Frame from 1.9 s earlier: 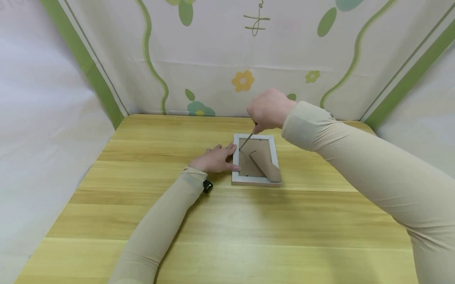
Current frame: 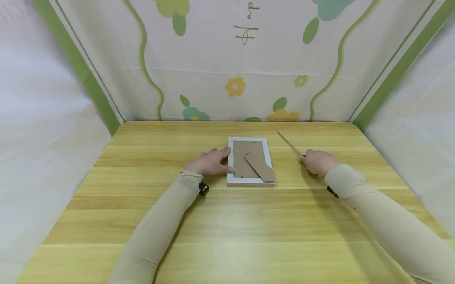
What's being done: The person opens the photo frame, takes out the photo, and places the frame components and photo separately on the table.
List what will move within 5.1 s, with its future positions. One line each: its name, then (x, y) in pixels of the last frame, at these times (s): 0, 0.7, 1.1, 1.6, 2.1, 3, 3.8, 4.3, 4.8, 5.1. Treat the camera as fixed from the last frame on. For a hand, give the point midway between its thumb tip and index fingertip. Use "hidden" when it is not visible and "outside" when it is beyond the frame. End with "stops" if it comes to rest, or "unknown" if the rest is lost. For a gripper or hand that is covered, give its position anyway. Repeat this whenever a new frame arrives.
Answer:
white photo frame with brown backing: (250, 161) (250, 161) (251, 161) (248, 161) (252, 152) (255, 162) (257, 167) stops
left hand: (234, 159) (233, 158) (233, 179) (230, 176) (228, 150) (226, 146) (232, 161) (231, 172) unknown
right hand: (307, 161) (287, 145) (267, 137) (267, 141) (279, 142) (283, 168) (303, 157) (310, 160) (307, 165) (308, 165)

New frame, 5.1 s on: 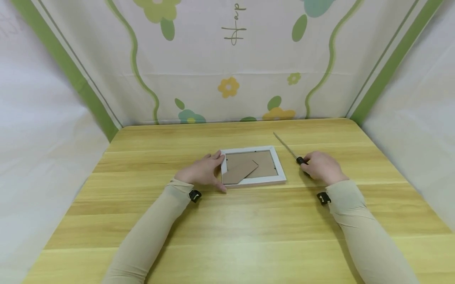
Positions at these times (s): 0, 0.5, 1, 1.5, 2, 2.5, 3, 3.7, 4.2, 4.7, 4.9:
screwdriver with black and yellow handle: (297, 159) (302, 147) (290, 144) (273, 157) (271, 163) (270, 164) (269, 163) (268, 165) (270, 162) (269, 152) (269, 150)
right hand: (304, 163) (310, 152) (298, 147) (284, 163) (280, 166) (278, 166) (276, 166) (276, 167) (277, 163) (276, 154) (278, 152)

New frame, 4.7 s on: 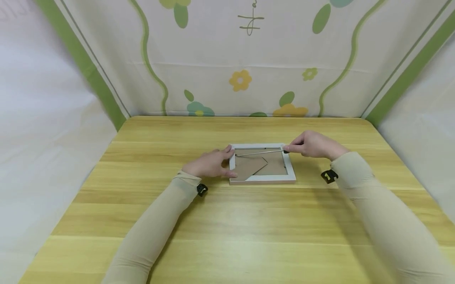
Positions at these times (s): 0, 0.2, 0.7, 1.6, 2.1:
screwdriver with black and yellow handle: (280, 150) (280, 148) (279, 148) (261, 134) hidden
right hand: (287, 152) (290, 150) (286, 150) (274, 131) unknown

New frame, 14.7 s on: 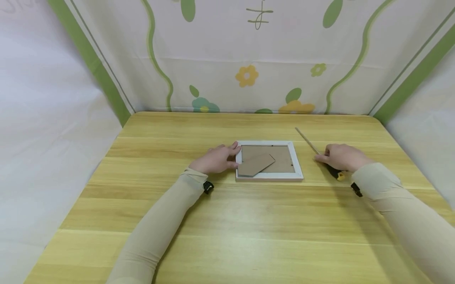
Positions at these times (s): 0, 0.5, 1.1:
right hand: (324, 160) (325, 141) unknown

